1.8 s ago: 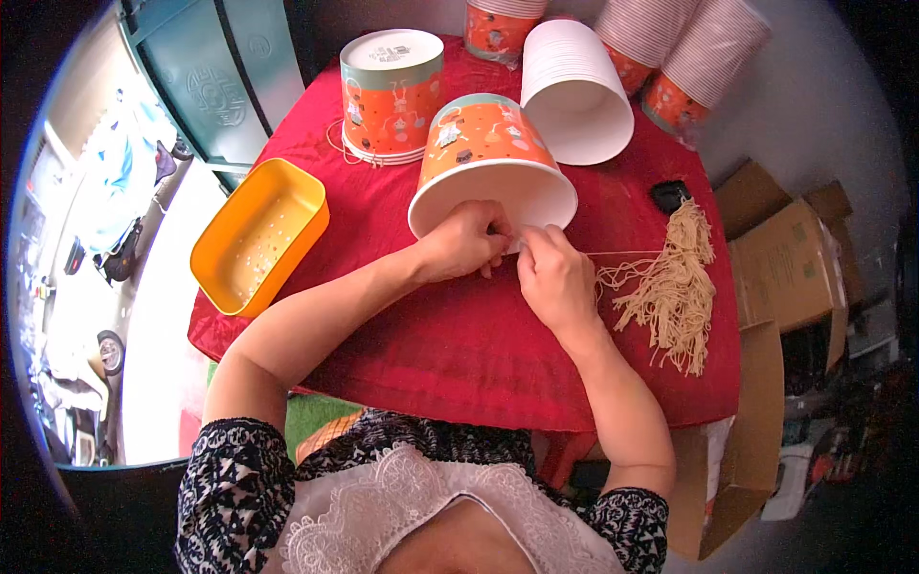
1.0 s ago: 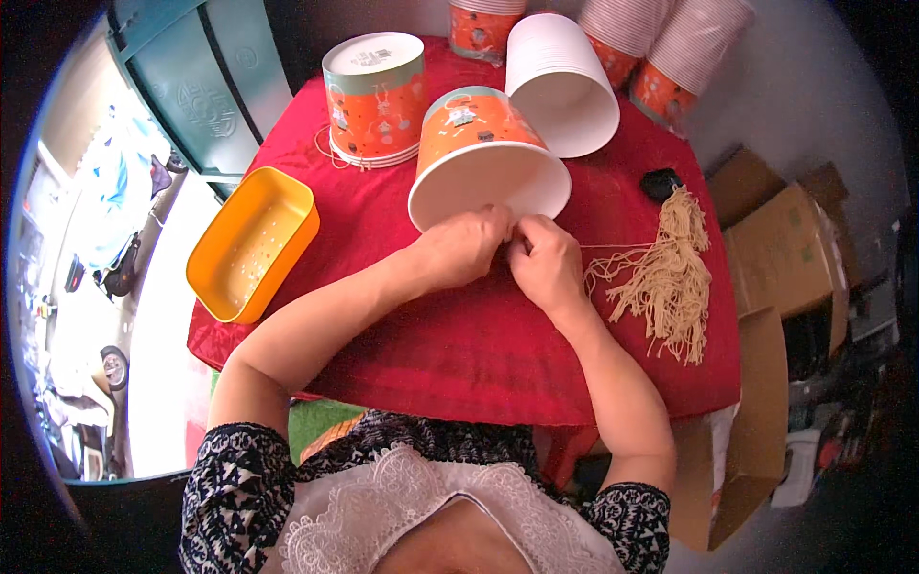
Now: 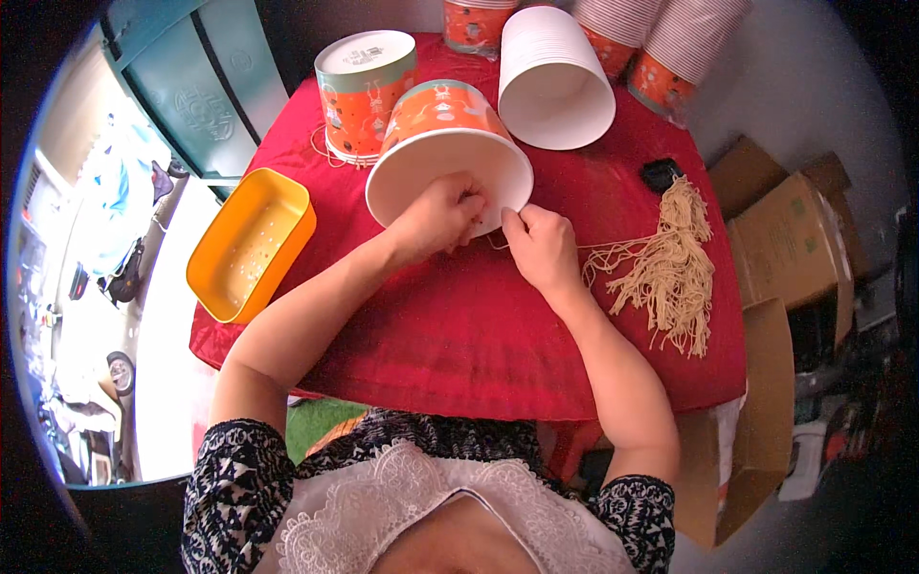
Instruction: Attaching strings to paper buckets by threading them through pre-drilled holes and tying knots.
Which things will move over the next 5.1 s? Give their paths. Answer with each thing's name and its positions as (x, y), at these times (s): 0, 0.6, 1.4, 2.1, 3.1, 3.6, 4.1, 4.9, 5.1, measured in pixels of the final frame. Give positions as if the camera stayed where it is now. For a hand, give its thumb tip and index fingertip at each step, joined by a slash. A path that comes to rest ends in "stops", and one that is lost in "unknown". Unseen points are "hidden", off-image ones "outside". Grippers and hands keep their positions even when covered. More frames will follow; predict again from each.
orange patterned paper bucket: (448, 158) (459, 161) (450, 157) (457, 159) (467, 159) stops
left hand: (481, 202)/(482, 212) (457, 223)/(458, 216) (494, 202)/(489, 215) (490, 223)/(502, 222) (501, 232)/(500, 223) (496, 226)/(489, 223) (501, 240)/(495, 234) stops
right hand: (502, 212)/(516, 224) (516, 211)/(524, 221) (496, 250)/(506, 252) (499, 248)/(501, 249) (518, 237)/(519, 240) (525, 224)/(521, 199) (519, 225)/(510, 198) (514, 231)/(511, 202) (514, 231)/(509, 201)

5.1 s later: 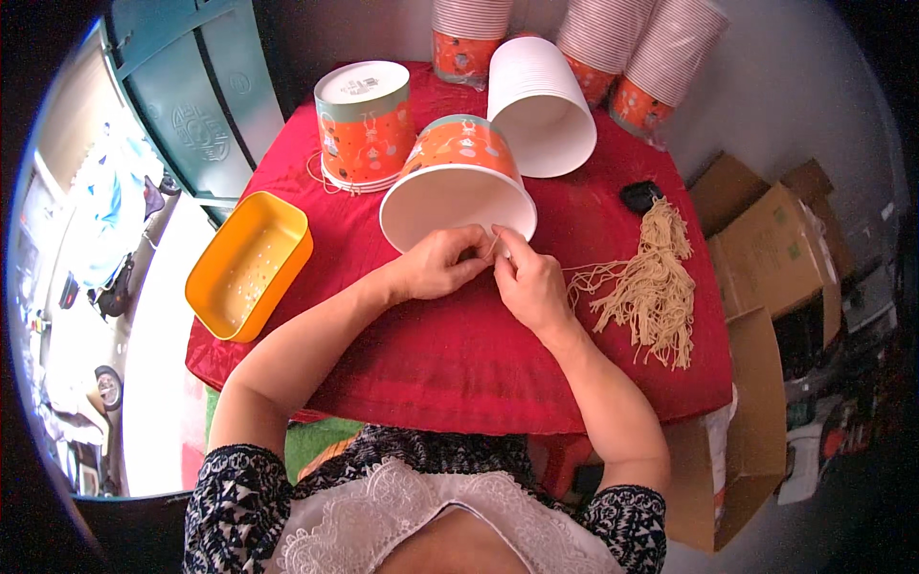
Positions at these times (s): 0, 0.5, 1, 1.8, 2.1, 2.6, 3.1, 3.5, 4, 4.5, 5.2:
single beige string: (573, 268) (577, 266) (548, 275) (512, 270) (509, 271) (510, 270) (553, 247) (514, 256) (552, 252) (567, 250) (557, 255)
left hand: (485, 265)/(483, 260) (484, 258)/(483, 253) (482, 267)/(489, 259) (491, 257)/(495, 255) (500, 267)/(502, 260) (505, 274)/(510, 256) (489, 254)/(489, 249) (490, 249)/(489, 243) (496, 246)/(489, 242) (498, 248)/(487, 253) (493, 256)/(483, 258)
right hand: (503, 255)/(498, 226) (504, 256)/(498, 252) (480, 317)/(492, 318) (528, 262)/(538, 281) (529, 269)/(548, 283) (539, 256)/(548, 276) (583, 236)/(575, 252) (527, 251)/(536, 257) (507, 265)/(508, 243) (511, 254)/(508, 238) (501, 262)/(502, 257)

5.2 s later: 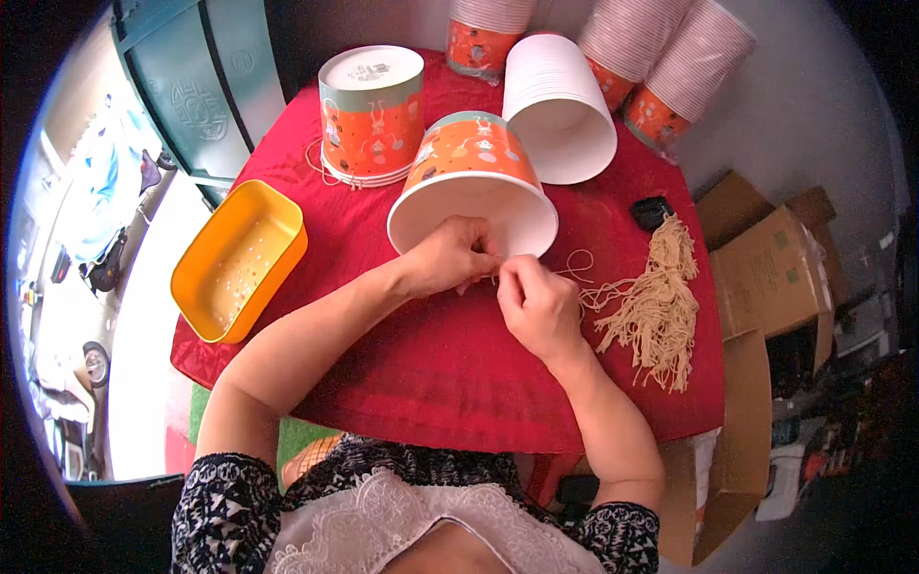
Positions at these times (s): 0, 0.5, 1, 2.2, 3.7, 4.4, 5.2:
single beige string: (566, 270) (569, 269) (503, 291) (477, 318) stops
left hand: (499, 265)/(488, 266) (493, 270)/(490, 267) (491, 265)/(488, 264) (483, 259)/(482, 248) (488, 265)/(487, 256) (480, 252)/(478, 245) (493, 257)/(483, 263)
right hand: (507, 273)/(509, 268) (512, 269)/(517, 262) (476, 311)/(489, 316) (517, 257)/(511, 236) (507, 265)/(504, 252) (508, 284)/(508, 274) (508, 288)/(497, 265)

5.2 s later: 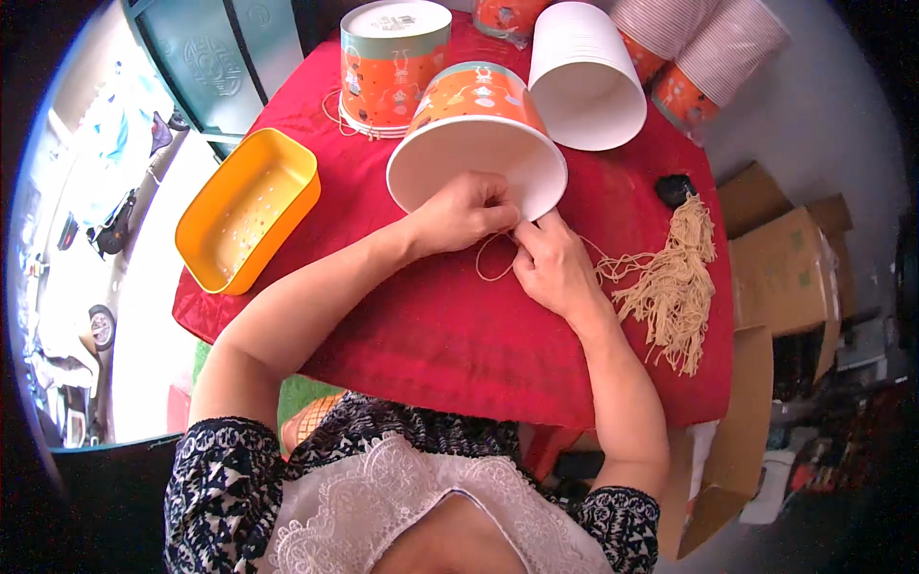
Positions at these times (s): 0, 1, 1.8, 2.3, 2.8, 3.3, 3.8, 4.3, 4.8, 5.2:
orange patterned paper bucket: (477, 141) (460, 137) stops
single beige string: (494, 278) (556, 233) (520, 223) (517, 222) (529, 228) (511, 217) stops
left hand: (511, 216)/(500, 223) (512, 199)/(498, 202) (506, 202)/(495, 206) (504, 200)/(496, 205) (501, 201)/(496, 204) (499, 202)/(495, 204) (499, 205)/(494, 204) (497, 215)/(496, 212) (501, 218)/(500, 219) (504, 212)/(500, 218)
right hand: (525, 251)/(515, 226) (576, 221)/(590, 218) (524, 226)/(533, 213) (527, 229)/(529, 225) (538, 226)/(543, 212) (517, 221)/(519, 220) (519, 209)/(519, 209) (513, 213)/(520, 209) (510, 219)/(515, 209) (508, 224)/(510, 211)

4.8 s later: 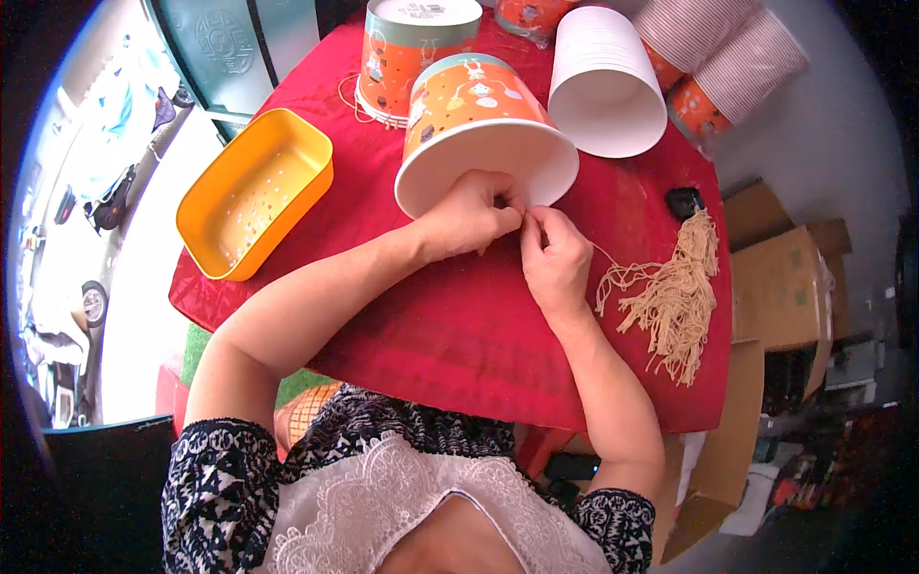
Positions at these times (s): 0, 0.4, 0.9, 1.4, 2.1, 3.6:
orange patterned paper bucket: (482, 135) (485, 135) (487, 135) (488, 132) (494, 132) (504, 139)
single beige string: (526, 211) (522, 214) (523, 212) (524, 213) (528, 213) (534, 236)
right hand: (527, 220)/(532, 210) (524, 225)/(526, 212) (526, 221)/(522, 219) (531, 215)/(524, 218) (531, 217)/(530, 220) (545, 199)/(544, 216)

